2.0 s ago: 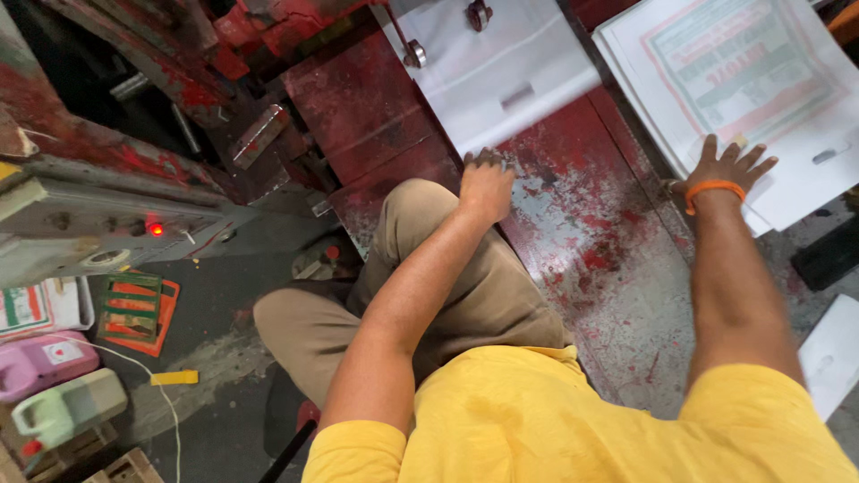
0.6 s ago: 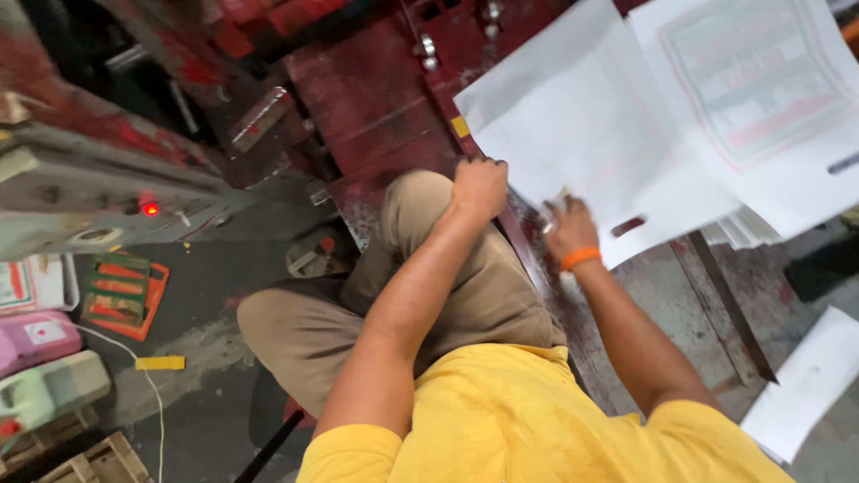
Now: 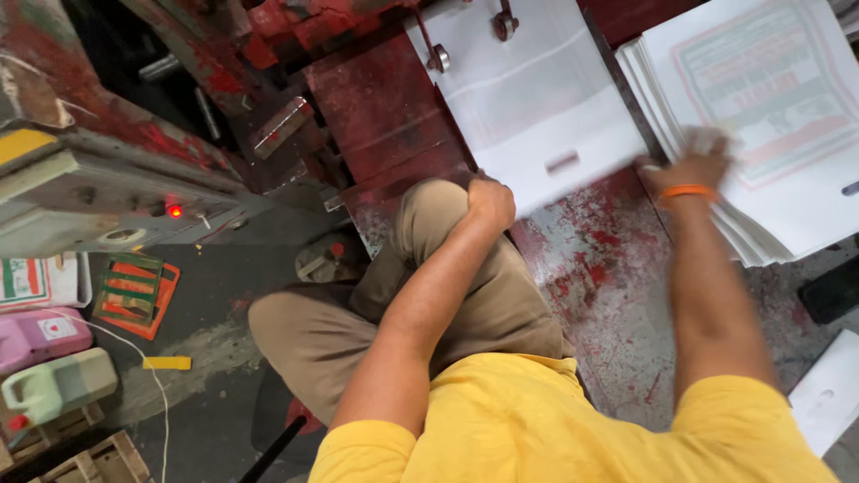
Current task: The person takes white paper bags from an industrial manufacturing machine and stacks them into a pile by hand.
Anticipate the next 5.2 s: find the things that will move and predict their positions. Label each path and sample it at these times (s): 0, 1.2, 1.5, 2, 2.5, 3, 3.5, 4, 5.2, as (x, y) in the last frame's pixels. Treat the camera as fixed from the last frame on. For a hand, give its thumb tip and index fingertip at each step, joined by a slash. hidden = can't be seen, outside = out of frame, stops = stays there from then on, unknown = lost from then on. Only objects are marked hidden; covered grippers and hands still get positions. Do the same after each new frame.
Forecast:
white paper bag: hidden (747, 114) (597, 154) (537, 115) hidden hidden hidden hidden hidden
white paper bag: hidden hidden (775, 119) (775, 119) (609, 147) (542, 118) hidden hidden hidden
white paper bag: hidden hidden hidden hidden (775, 115) (775, 115) (635, 133) (542, 120) hidden
left hand: (509, 198)/(509, 185) (512, 197)/(514, 186) (512, 196)/(513, 188) (506, 197)/(509, 183) (513, 193)/(514, 184) (507, 201)/(509, 190) (512, 197)/(515, 189) (509, 192)/(514, 166) (506, 199)/(503, 189)
right hand: (635, 160)/(693, 131) (661, 186)/(684, 153) (543, 231)/(538, 218) (611, 158)/(644, 132) (558, 227)/(552, 212) (580, 169)/(597, 143) (579, 211)/(577, 198) (533, 192)/(538, 165) (627, 168)/(662, 143)

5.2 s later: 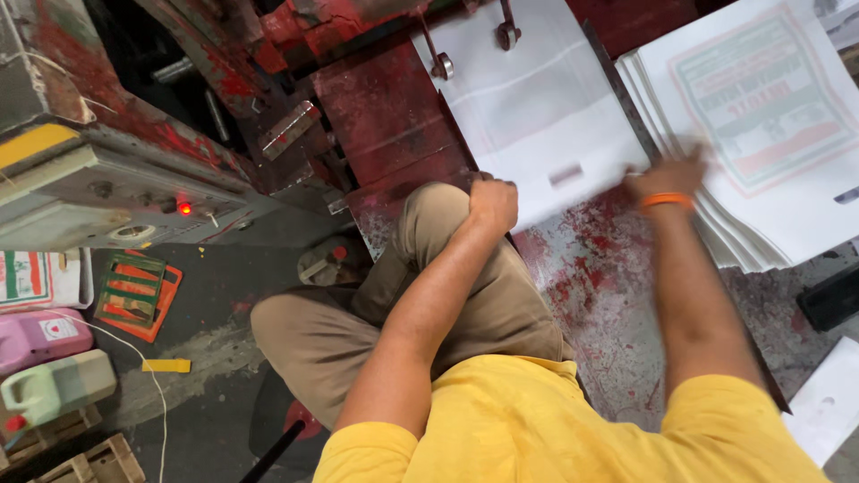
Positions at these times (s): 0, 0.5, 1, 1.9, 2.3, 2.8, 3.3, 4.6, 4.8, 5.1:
white paper bag: (762, 121) (594, 157) (536, 120) hidden hidden hidden hidden hidden hidden hidden
white paper bag: hidden (763, 123) (763, 123) (547, 124) (504, 35) hidden hidden hidden hidden hidden
white paper bag: hidden hidden hidden (766, 124) (739, 121) (553, 136) (506, 48) hidden hidden hidden
white paper bag: hidden hidden hidden hidden hidden hidden hidden (636, 140) (564, 152) (542, 124)
left hand: (506, 203)/(504, 193) (508, 204)/(509, 192) (504, 202)/(500, 183) (513, 192)/(529, 155) (516, 200)/(518, 190) (515, 198)/(520, 174) (512, 207)/(511, 198) (515, 199)/(515, 191) (512, 196)/(523, 163) (507, 202)/(506, 181)
right hand: (625, 174)/(659, 150) (540, 233)/(541, 221) (604, 166)/(634, 142) (531, 200)/(540, 165) (643, 201)/(661, 167) (518, 232)/(517, 197) (663, 204)/(690, 163) (578, 213)/(581, 197) (522, 241)/(520, 218) (538, 188)/(547, 160)

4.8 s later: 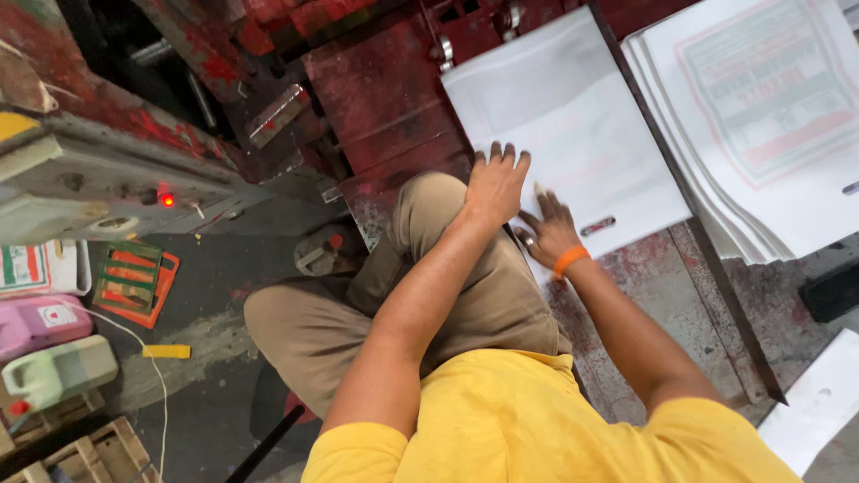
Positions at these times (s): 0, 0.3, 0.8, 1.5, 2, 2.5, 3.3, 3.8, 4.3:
white paper bag: (564, 141) (542, 111) hidden hidden hidden hidden hidden hidden hidden
white paper bag: (770, 110) (770, 110) (660, 135) (523, 70) hidden hidden hidden hidden hidden
white paper bag: hidden hidden (787, 111) (787, 111) (576, 146) (534, 96) hidden hidden hidden
white paper bag: hidden hidden hidden hidden (771, 112) (771, 112) (544, 112) (496, 14) hidden
white paper bag: hidden hidden hidden hidden hidden hidden (769, 113) (738, 111) (550, 117)
left hand: (509, 187)/(521, 152) (504, 193)/(504, 171) (511, 181)/(534, 140) (503, 194)/(501, 191) (509, 189)/(514, 174) (503, 198)/(502, 184) (512, 185)/(527, 142) (510, 193)/(510, 182) (512, 194)/(512, 181)
right hand: (519, 232)/(517, 208) (536, 178)/(546, 149) (584, 210)/(583, 200) (661, 170)/(723, 138) (527, 225)/(528, 208) (621, 152)/(672, 123) (508, 196)/(513, 161) (644, 194)/(660, 158) (515, 215)/(513, 179)

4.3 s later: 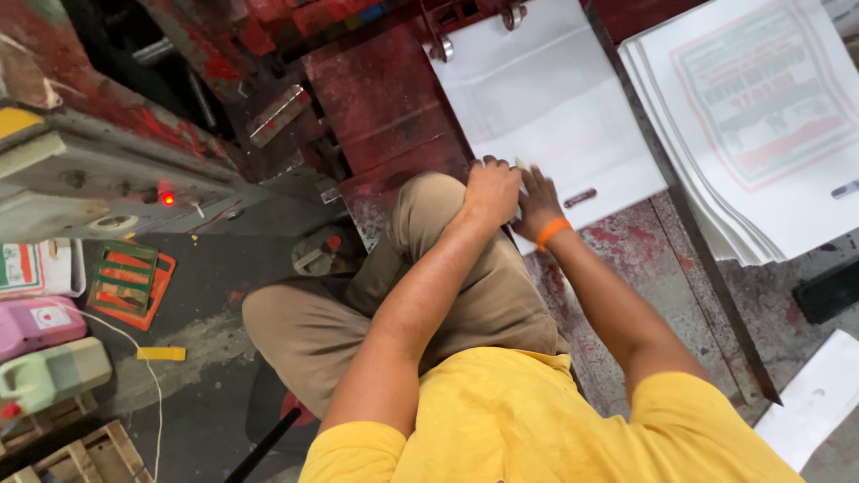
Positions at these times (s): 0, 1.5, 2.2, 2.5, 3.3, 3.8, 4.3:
white paper bag: hidden outside (535, 110) (506, 46) hidden hidden hidden
white paper bag: hidden hidden (758, 110) (752, 110) (536, 109) hidden hidden
white paper bag: hidden hidden hidden hidden (755, 115) (659, 132) (536, 110)
left hand: (508, 195)/(508, 182) (562, 189)/(558, 183) (504, 182)/(507, 152) (502, 193)/(497, 183) (502, 179)/(524, 139) (512, 182)/(542, 140) (505, 189)/(511, 153)
right hand: (511, 217)/(508, 181) (728, 195)/(796, 152) (515, 176)/(515, 147) (656, 173)/(712, 136) (520, 180)/(527, 145) (591, 209)/(595, 187) (513, 187)/(521, 155)

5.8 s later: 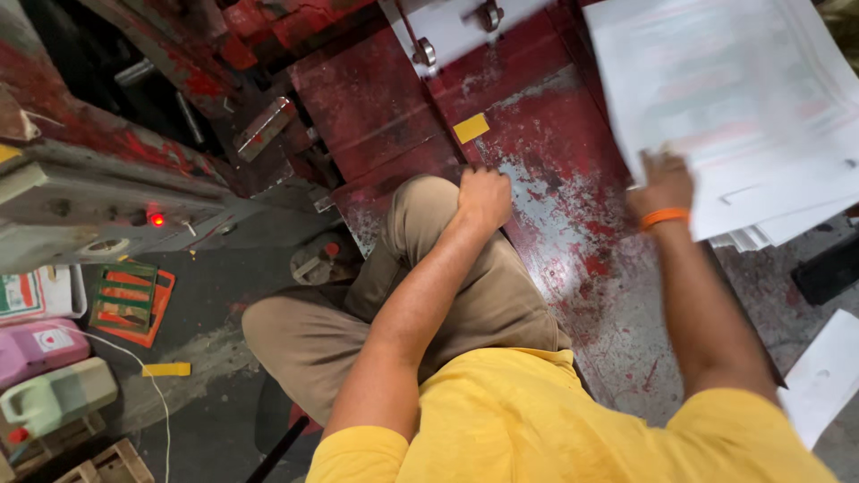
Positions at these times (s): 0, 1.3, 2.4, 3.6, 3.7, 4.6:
white paper bag: hidden (746, 102) (557, 147) hidden hidden hidden
white paper bag: hidden hidden (741, 104) (530, 117) (525, 106) hidden
white paper bag: hidden hidden hidden (746, 100) (746, 100) (537, 124)
left hand: (500, 197)/(497, 190) (509, 188)/(536, 139) (509, 188)/(540, 138) (503, 184)/(521, 140) (500, 181)/(519, 135) (506, 178)/(537, 128)
right hand: (629, 187)/(643, 148) (528, 219)/(532, 202) (519, 229)/(520, 208) (499, 208)/(501, 173) (504, 187)/(510, 146) (509, 221)/(503, 190)

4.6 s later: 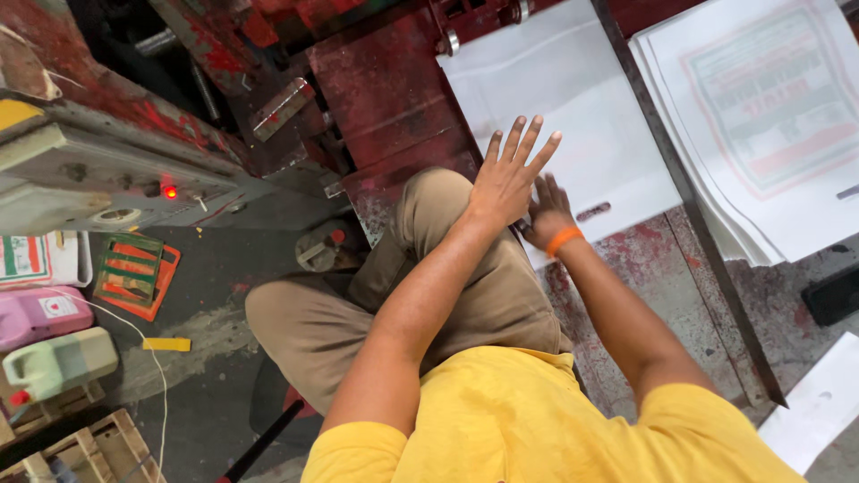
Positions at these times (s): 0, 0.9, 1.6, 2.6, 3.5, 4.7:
white paper bag: (770, 118) (601, 149) (511, 19) hidden hidden hidden
white paper bag: hidden (782, 119) (767, 120) (513, 35) hidden hidden
white paper bag: hidden hidden hidden (766, 113) (536, 83) hidden
left hand: (521, 180)/(557, 132) (518, 191)/(526, 157) (521, 188)/(542, 146) (518, 191)/(525, 161) (513, 195)/(508, 188) (522, 185)/(530, 153)
right hand: (520, 224)/(517, 193) (539, 227)/(540, 206) (671, 193)/(699, 153) (677, 195)/(721, 153) (649, 160)/(696, 139) (668, 188)/(697, 145)

